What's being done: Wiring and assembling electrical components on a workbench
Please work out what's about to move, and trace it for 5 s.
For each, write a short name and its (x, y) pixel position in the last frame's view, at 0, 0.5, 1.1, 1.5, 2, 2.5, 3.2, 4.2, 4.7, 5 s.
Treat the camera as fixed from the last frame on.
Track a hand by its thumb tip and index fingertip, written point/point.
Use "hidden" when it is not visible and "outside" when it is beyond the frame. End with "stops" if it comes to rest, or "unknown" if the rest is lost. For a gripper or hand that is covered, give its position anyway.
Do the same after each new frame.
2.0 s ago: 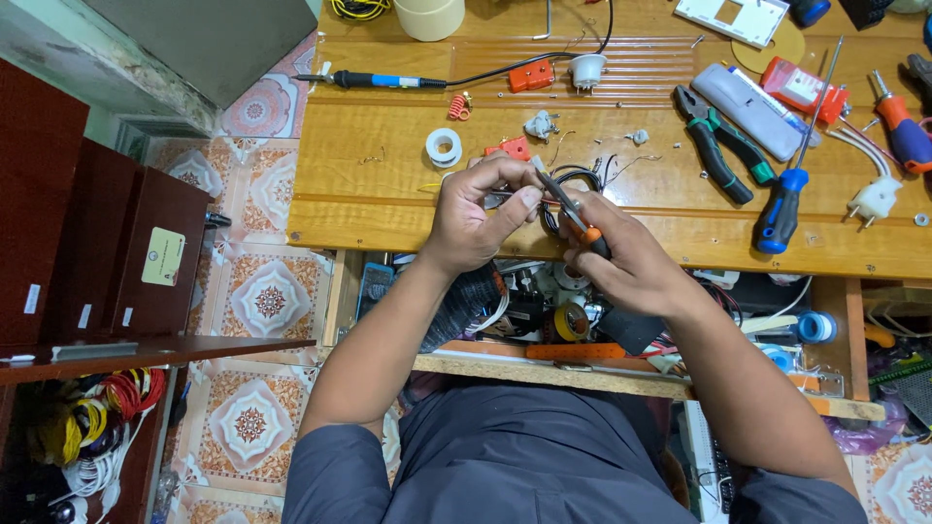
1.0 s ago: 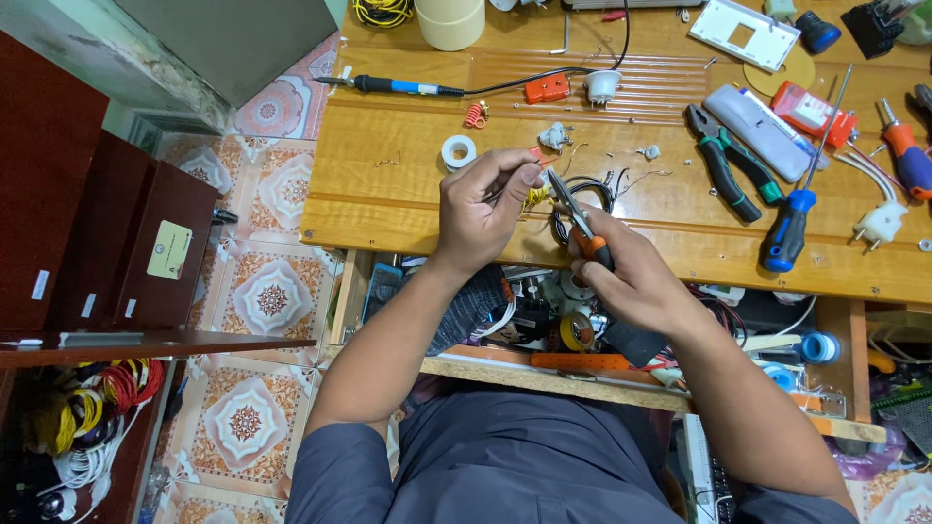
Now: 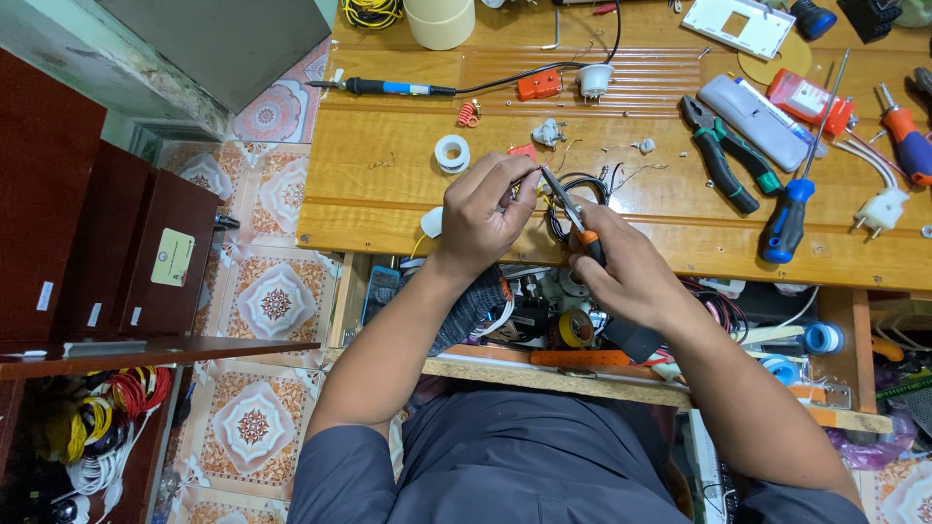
orange-handled wire snips: (577, 221) (575, 223) (567, 222) (566, 225) (572, 228) (567, 223) (574, 230) (653, 164) (645, 165) (645, 165)
white plug with red switch and wire leads: (433, 223) (437, 227) (437, 239) hidden hidden hidden hidden hidden (421, 211) (438, 201)
left hand: (537, 172)/(540, 167) (539, 173)/(537, 169) (528, 168)/(532, 170) (527, 174)/(529, 174) (531, 179)/(536, 177) (531, 176)/(534, 175) (531, 181)/(535, 174) (527, 173)/(531, 166) (546, 190)/(551, 185) (565, 214)/(567, 193)
right hand: (576, 254)/(560, 212) (581, 255)/(561, 199) (567, 254)/(562, 192) (567, 253)/(558, 196) (563, 264)/(544, 227) (566, 252)/(561, 193) (567, 270)/(542, 234) (647, 196)/(671, 153) (593, 199)/(608, 159) (564, 221)/(571, 202)

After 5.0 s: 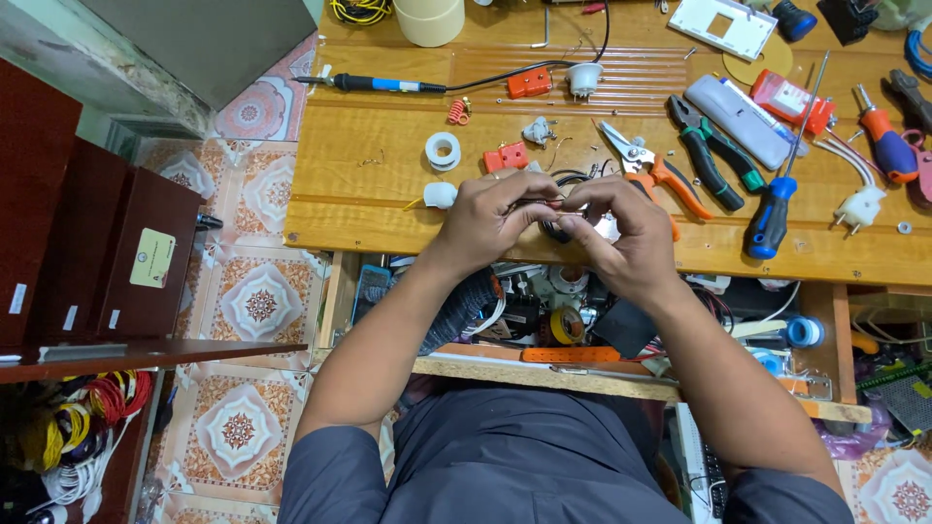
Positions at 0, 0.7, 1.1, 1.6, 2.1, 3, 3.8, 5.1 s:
white plug with red switch and wire leads: (440, 195) (442, 199) (444, 212) (358, 167) (346, 180) (387, 177) stops
orange socket housing half: (505, 157) (505, 157) (505, 157) (505, 157) (494, 164) (551, 177) (522, 222) (537, 225)
yellow wire bundle with clear plastic piece: (511, 191) (511, 191) (511, 191) (511, 191) (511, 191) (511, 187) (530, 169) (530, 169)
left hand: (559, 211)/(562, 190) (562, 222)/(569, 177) (559, 217)/(568, 177) (454, 131)/(456, 108) (453, 180)/(448, 124) (498, 212)/(498, 162) (494, 179)/(473, 138) (517, 244)/(520, 209)
right hand: (559, 218)/(565, 199) (560, 211)/(564, 205) (564, 205)/(566, 197) (579, 183)/(576, 168) (506, 168)/(490, 144) (573, 168)/(564, 185) (540, 230)/(541, 223) (686, 139)/(687, 150)

